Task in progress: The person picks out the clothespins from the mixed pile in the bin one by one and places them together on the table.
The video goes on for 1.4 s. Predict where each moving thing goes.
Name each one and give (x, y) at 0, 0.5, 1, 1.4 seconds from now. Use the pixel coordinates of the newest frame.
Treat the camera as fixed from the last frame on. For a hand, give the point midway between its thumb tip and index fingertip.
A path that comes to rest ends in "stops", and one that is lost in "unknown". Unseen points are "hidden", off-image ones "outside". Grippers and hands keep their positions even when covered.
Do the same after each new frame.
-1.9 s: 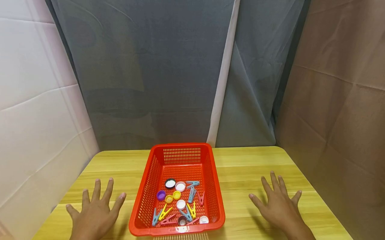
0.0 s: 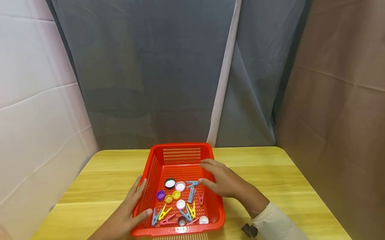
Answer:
right hand: (190, 173) (181, 187) stops

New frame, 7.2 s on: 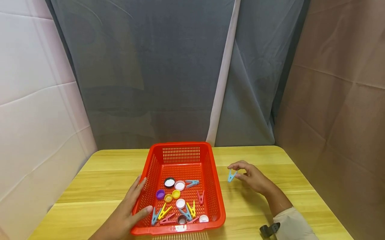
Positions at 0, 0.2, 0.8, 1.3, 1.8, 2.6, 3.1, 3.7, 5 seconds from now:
light blue clothespin: (232, 176) (231, 177) (232, 181) (231, 189) (231, 190) (231, 187) stops
right hand: (222, 171) (222, 172) (222, 177) (222, 183) (222, 181) (223, 189) (222, 188) (222, 187) (220, 175)

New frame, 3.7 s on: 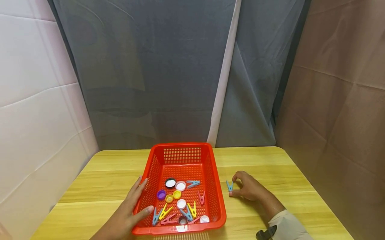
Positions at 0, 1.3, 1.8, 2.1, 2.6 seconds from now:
right hand: (222, 188) (221, 175) (214, 162) (205, 160) (189, 165)

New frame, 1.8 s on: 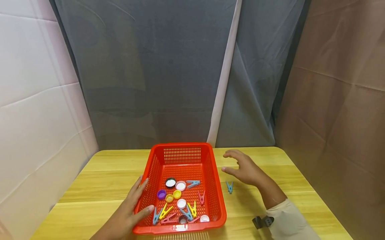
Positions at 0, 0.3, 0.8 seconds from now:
right hand: (214, 162) (205, 160) (190, 165)

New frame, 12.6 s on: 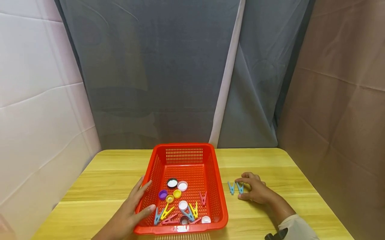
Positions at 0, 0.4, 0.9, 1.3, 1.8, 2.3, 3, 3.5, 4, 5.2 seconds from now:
right hand: (227, 188) (227, 189) (228, 188) (228, 187) (228, 179) (214, 170) (183, 195) (181, 206) (180, 209) (180, 213)

